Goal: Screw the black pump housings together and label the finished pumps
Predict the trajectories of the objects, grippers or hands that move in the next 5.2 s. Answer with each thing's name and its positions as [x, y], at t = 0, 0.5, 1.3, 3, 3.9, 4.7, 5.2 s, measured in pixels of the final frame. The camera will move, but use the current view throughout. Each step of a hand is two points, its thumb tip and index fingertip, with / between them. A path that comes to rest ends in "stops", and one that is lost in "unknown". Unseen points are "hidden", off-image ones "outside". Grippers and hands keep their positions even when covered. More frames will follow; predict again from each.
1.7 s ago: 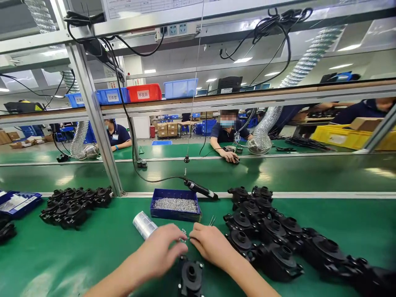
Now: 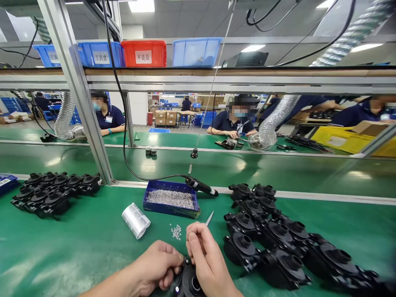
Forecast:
black corded electric screwdriver: [201, 186] [201, 186] [201, 186] [201, 186] [206, 171] [183, 224] [179, 230]
black pump housing: [189, 282] [187, 280] [172, 221] [169, 243] [172, 253] [164, 253] [160, 252]
left hand: [189, 260]/[178, 272] [194, 276]/[183, 266] [165, 220]/[166, 212] [177, 231]/[172, 230] [178, 245]/[174, 243] [175, 244]/[174, 241] [171, 236]/[176, 231]
right hand: [191, 233]/[186, 242] [192, 230]/[187, 237] [186, 225]/[181, 234] outside/[185, 282] [197, 173]/[202, 171] [167, 223]/[172, 199] [153, 235]/[162, 225]

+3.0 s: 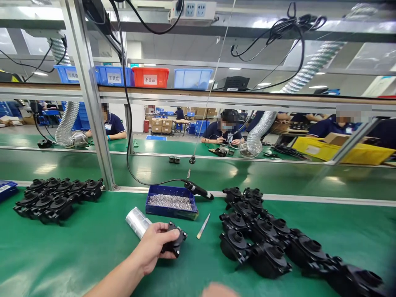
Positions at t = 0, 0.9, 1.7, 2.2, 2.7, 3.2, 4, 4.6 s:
black corded electric screwdriver: [199, 190] [204, 175] [190, 214] [186, 221] [188, 214] [196, 200] [192, 203] [196, 182]
black pump housing: [173, 240] [176, 248] [168, 249] [164, 249] [167, 250] [179, 256] [178, 259] [185, 256]
left hand: [181, 228]/[175, 229] [183, 239]/[178, 241] [179, 240]/[177, 238] [175, 233]/[178, 230] [179, 240]/[178, 239] [186, 249]/[181, 245] [184, 253]/[179, 242] [183, 230]/[186, 243]
right hand: [197, 285]/[190, 271] [196, 177]/[201, 175] [178, 214]/[180, 196] [166, 225]/[173, 217] [176, 211]/[179, 204] [182, 195]/[186, 189] [179, 205]/[183, 199] [185, 184]/[188, 184]

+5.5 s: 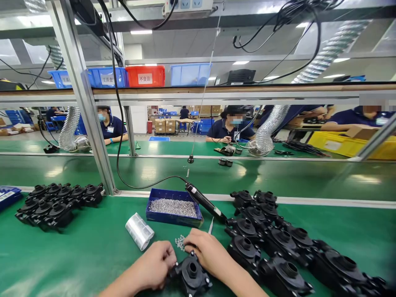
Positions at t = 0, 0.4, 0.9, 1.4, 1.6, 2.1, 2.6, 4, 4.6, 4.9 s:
black pump housing: [192, 274] [191, 277] [178, 270] [181, 273] [181, 272] [184, 264] [185, 256] [179, 226] [174, 224] [168, 224]
left hand: [178, 260]/[173, 263] [178, 270]/[173, 271] [182, 262]/[171, 266] [182, 260]/[173, 266] [182, 259]/[174, 264] [185, 251]/[180, 259] [188, 245]/[188, 248] [167, 223]/[176, 227] [165, 224]/[166, 217] [166, 225]/[164, 211]
right hand: [189, 244]/[184, 250] [195, 231]/[194, 240] [181, 255]/[178, 262] [183, 255]/[179, 262] [184, 254]/[180, 260] [186, 247]/[183, 254] [187, 244]/[183, 248] [187, 237]/[179, 233] [190, 232]/[186, 244] [180, 238]/[181, 254]

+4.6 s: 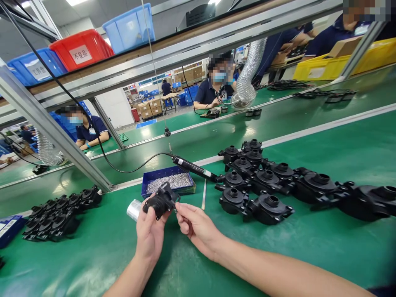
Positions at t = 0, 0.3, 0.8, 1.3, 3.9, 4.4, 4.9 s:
black corded electric screwdriver: [196, 169] [196, 169] [189, 167] [179, 174] [152, 215] [155, 215] [159, 208]
black pump housing: [161, 200] [157, 202] [180, 240] [187, 246] hidden hidden [174, 247]
left hand: [152, 204]/[154, 197] [152, 204]/[152, 193] [182, 230]/[183, 227] [187, 237]/[189, 231] unknown
right hand: [175, 203]/[178, 214] [169, 210]/[176, 223] [186, 173]/[184, 164] [159, 173]/[166, 162] [137, 235]/[150, 222] [139, 233]/[154, 221] [139, 220]/[156, 207]

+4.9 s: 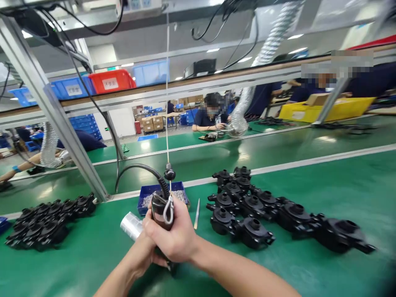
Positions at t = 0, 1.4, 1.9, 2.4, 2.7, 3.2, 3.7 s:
black corded electric screwdriver: [163, 214] hidden hidden [189, 186] [184, 183] [187, 181] [187, 181]
black pump housing: hidden hidden hidden [63, 269] [108, 282] [126, 270] [167, 265]
pair of black pump housings: hidden hidden [41, 226] [47, 259] [105, 262] outside [111, 265]
left hand: [168, 222]/[172, 220] [119, 216]/[114, 204] [53, 226]/[45, 217] [65, 290]/[68, 241] outside/[122, 274] outside/[119, 278] [116, 289]/[131, 252]

